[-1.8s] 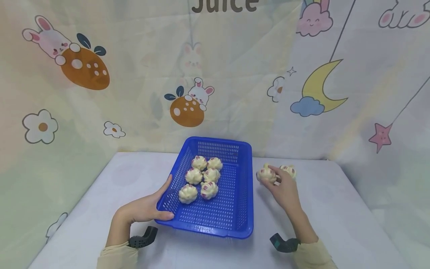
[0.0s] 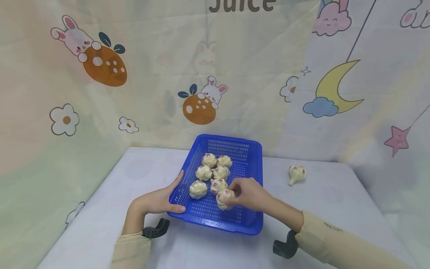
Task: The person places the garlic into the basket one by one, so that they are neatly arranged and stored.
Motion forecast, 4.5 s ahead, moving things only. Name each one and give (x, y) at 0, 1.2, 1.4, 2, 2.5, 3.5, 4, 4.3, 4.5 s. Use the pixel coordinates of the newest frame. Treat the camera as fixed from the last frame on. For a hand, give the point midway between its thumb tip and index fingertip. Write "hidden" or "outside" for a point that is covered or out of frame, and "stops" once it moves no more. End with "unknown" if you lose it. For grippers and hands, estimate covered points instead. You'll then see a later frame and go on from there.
white garlic bulb with purple marks: (225, 199) (211, 209) (208, 208) (205, 207) (204, 208) (198, 206) (196, 207) stops
right hand: (229, 200) (213, 211) (211, 210) (207, 210) (206, 210) (202, 209) (200, 208) (200, 207) (201, 203)

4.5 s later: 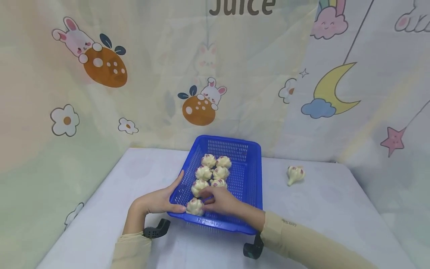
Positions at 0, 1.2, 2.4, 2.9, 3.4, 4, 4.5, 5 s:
white garlic bulb with purple marks: (296, 174) (296, 174) (296, 183) (293, 188) (294, 192) (297, 197) stops
right hand: (201, 203) (301, 172) (303, 182) (294, 183) (298, 187) (303, 193) (300, 198) (298, 198)

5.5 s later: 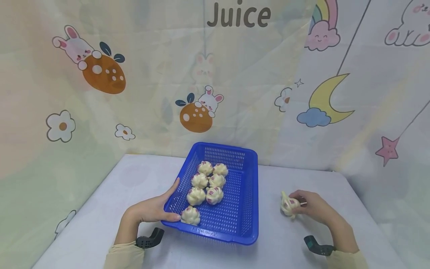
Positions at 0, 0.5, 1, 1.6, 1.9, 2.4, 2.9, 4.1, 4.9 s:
white garlic bulb with purple marks: (290, 206) (288, 206) (284, 197) (276, 188) (271, 187) (259, 189) (239, 201) (219, 218) (215, 218)
right hand: (293, 207) (291, 206) (289, 199) (283, 193) (279, 192) (267, 193) (246, 206) (224, 221) (220, 220)

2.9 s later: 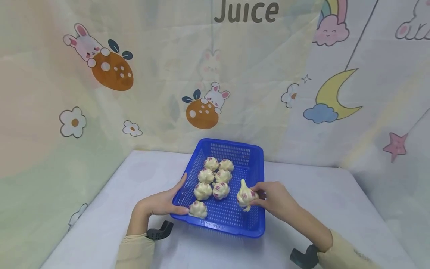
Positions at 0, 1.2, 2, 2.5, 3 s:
white garlic bulb with purple marks: (246, 197) (226, 213) (222, 213) (219, 213) (217, 212)
right hand: (252, 201) (231, 216) (227, 215) (224, 213) (223, 213)

